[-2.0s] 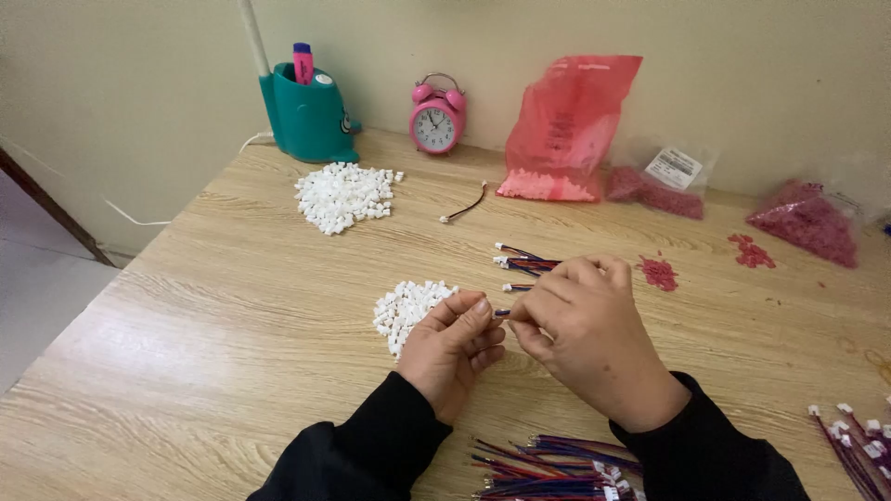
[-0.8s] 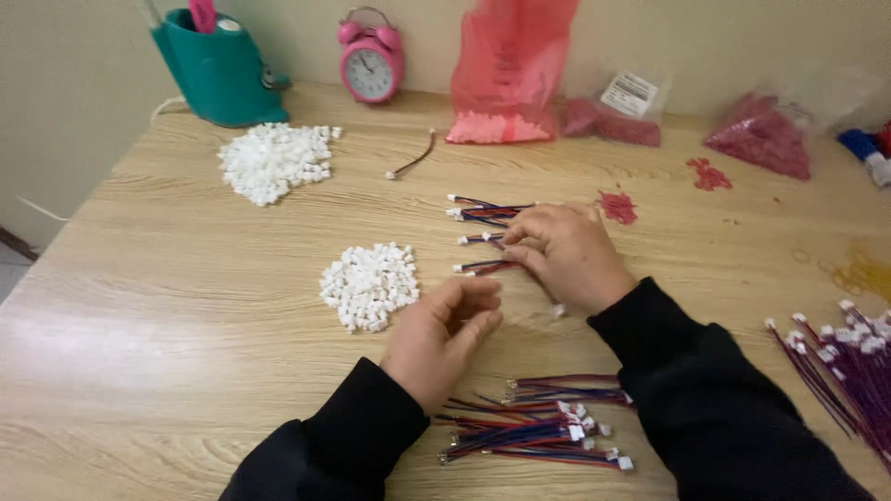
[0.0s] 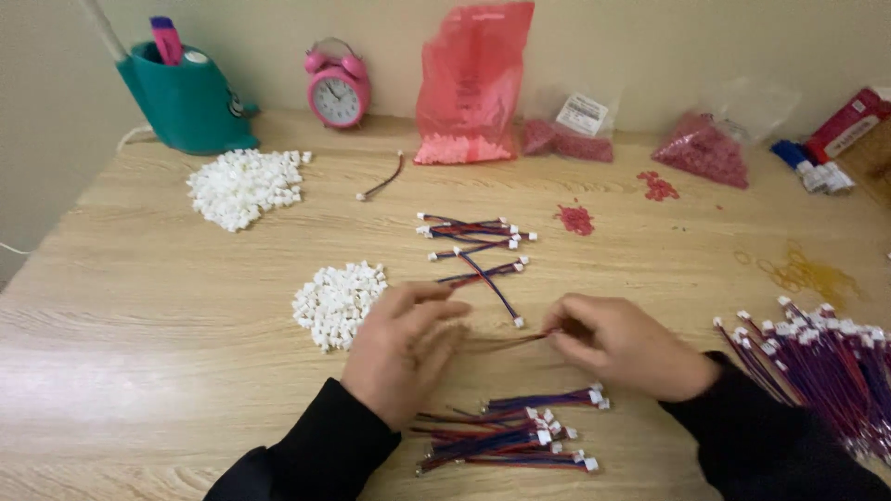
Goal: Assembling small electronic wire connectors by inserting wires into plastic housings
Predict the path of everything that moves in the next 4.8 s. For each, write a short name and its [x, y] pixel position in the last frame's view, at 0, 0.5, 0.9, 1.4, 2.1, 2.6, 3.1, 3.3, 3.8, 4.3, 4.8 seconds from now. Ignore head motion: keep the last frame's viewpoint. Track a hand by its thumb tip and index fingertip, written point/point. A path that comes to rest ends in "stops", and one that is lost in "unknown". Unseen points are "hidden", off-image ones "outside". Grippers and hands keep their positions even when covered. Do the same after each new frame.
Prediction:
red and blue wire lead with white connector: [508, 341] [471, 270] [485, 325] [481, 301] [457, 299] [455, 297] [457, 306] [467, 294] stops
left hand: [463, 327]/[466, 310] [435, 301]/[434, 276] [480, 327]/[479, 324] [431, 311]/[437, 320] [442, 307]/[441, 301] [439, 301]/[439, 307] [443, 304]/[445, 310] [406, 278]/[406, 273] [387, 276]/[380, 255] [385, 275]/[390, 266] [425, 302]/[415, 307]
right hand: [551, 340]/[546, 336] [508, 278]/[508, 278] [495, 337]/[498, 336] [513, 294]/[510, 258] [464, 303]/[472, 315] [466, 299]/[469, 316] [464, 310]/[465, 324] [472, 295]/[477, 309] stops

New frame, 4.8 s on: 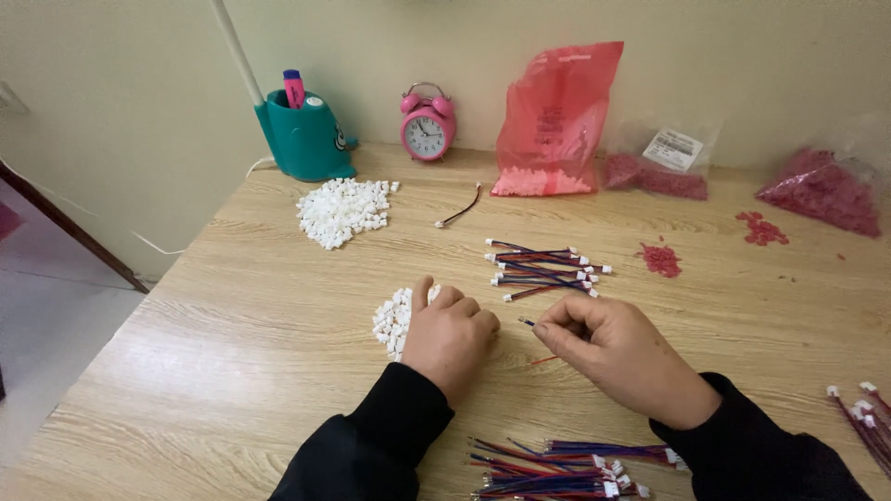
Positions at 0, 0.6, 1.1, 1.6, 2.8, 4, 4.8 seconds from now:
red and blue wire lead with white connector: [535, 326] [532, 331] [532, 335] [532, 336] [536, 344] [534, 333] [532, 335]
small white plastic connector housing: [499, 329] [507, 325] [510, 328] [515, 333] [522, 341] [515, 328] [518, 331]
left hand: [494, 330]/[484, 335] [506, 331]/[504, 313] [503, 331]/[504, 319] [508, 337]/[509, 324] [515, 339]/[518, 331] [506, 331]/[507, 320] [507, 335]/[510, 322]
right hand: [538, 328]/[548, 347] [538, 336]/[545, 355] [539, 339]/[547, 354] [535, 341]/[548, 356] [545, 349]/[552, 362] [536, 335]/[548, 354] [532, 340]/[545, 359]

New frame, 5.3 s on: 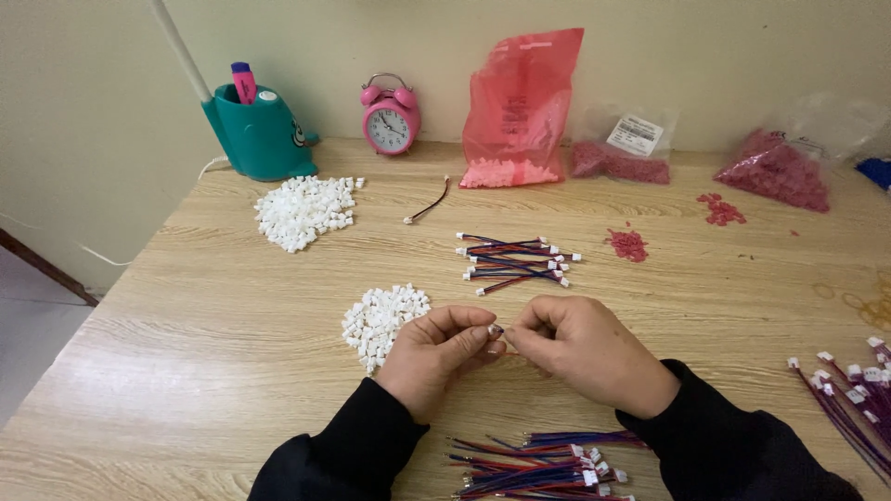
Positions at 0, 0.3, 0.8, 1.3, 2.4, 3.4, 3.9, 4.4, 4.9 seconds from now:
red and blue wire lead with white connector: [505, 331] [506, 337] [503, 339] [496, 319] [500, 320] [495, 321] [514, 284] stops
small white plastic connector housing: [494, 330] [496, 335] [497, 338] [477, 318] [484, 323] [487, 322] [482, 292] [476, 299] [476, 299]
red and blue wire lead with white connector: hidden hidden hidden hidden hidden hidden [585, 432] [592, 424] [544, 342]
left hand: [484, 334]/[487, 320] [488, 336]/[493, 329] [496, 338]/[499, 334] [473, 321]/[475, 309] [479, 328]/[481, 315] [483, 326]/[484, 316] [481, 324]/[490, 299] [506, 337]/[512, 310] [526, 351]/[526, 310]
right hand: [508, 333]/[520, 351] [509, 340]/[516, 355] [504, 341]/[508, 356] [501, 349]/[492, 349] [511, 327]/[524, 335] [498, 324]/[507, 329] [590, 393]/[584, 385] [644, 419]/[647, 414] [572, 342]/[567, 335]

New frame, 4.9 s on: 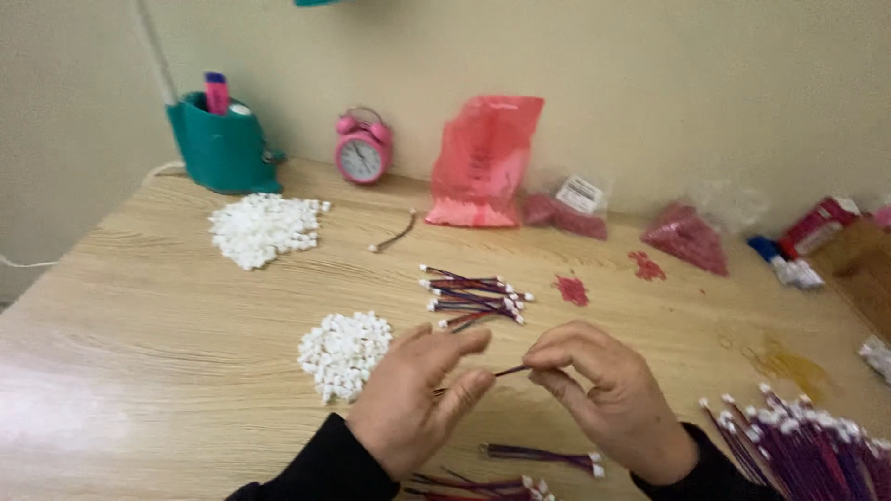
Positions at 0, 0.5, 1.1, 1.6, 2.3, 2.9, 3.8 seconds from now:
red and blue wire lead with white connector: [507, 372] [485, 372] [489, 354] [469, 356] [467, 346] [474, 349] [473, 351]
left hand: [488, 380]/[489, 341] [481, 375]/[482, 382] [445, 358]/[442, 374] [454, 357]/[454, 354] [446, 345]/[446, 356] [453, 346]/[453, 346] [398, 361]/[390, 338]
right hand: [531, 373]/[527, 366] [496, 379]/[491, 364] [530, 346]/[523, 320] [477, 362]/[483, 374] [481, 348]/[475, 336] [487, 350]/[472, 329] [477, 353]/[483, 372]

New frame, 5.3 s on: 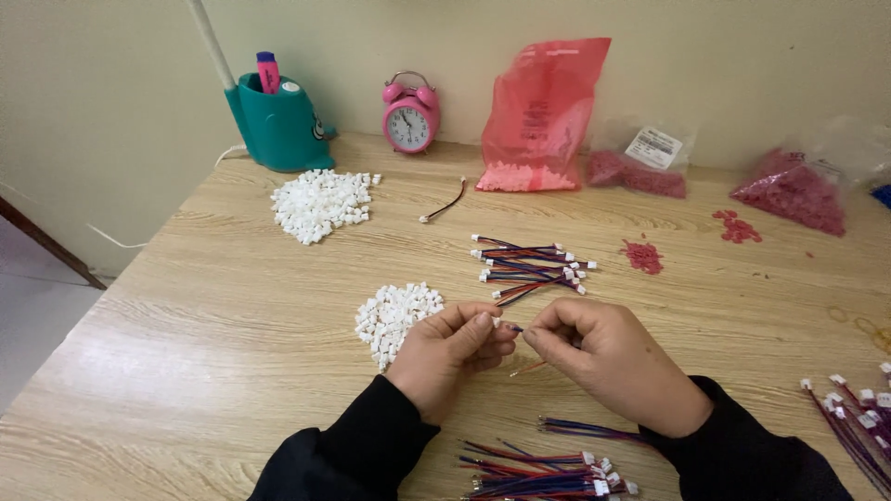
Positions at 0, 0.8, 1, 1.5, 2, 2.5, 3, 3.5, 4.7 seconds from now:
left hand: [487, 318]/[495, 314] [496, 328]/[503, 321] [496, 331]/[501, 321] [497, 333]/[502, 324] [502, 334]/[508, 329] [498, 329]/[506, 323] [486, 316]/[484, 305] [488, 320]/[489, 305] [492, 322]/[490, 309]
right hand: [529, 333]/[540, 353] [531, 335]/[545, 353] [532, 337]/[546, 354] [531, 336]/[544, 354] [527, 337]/[543, 357] [521, 332]/[532, 351] [517, 346]/[520, 348] [525, 330]/[529, 335] [518, 330]/[525, 336]

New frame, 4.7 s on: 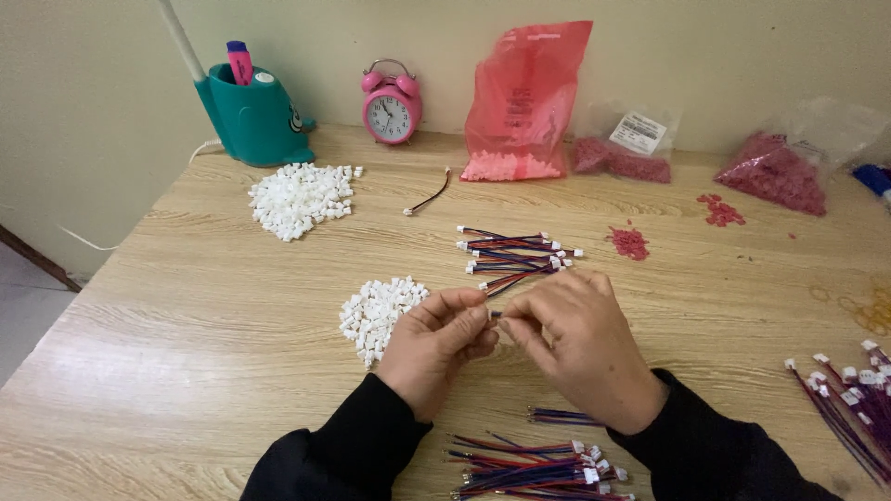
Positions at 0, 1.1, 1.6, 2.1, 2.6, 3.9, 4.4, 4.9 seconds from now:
red and blue wire lead with white connector: [498, 316] [533, 291] stops
red and blue wire lead with white connector: hidden [577, 399] [576, 359] [522, 335] [534, 306] [515, 326] stops
left hand: [480, 314]/[478, 301] [504, 335]/[511, 310] [526, 346]/[513, 300] [523, 338]/[517, 337] [475, 317]/[472, 326] [503, 328]/[502, 321] stops
right hand: [506, 322]/[514, 327] [630, 447]/[625, 412] [626, 377]/[634, 376] [529, 343]/[523, 337] [584, 304]/[584, 300] [525, 336]/[527, 348] [522, 333]/[524, 347] [524, 324]/[532, 339]

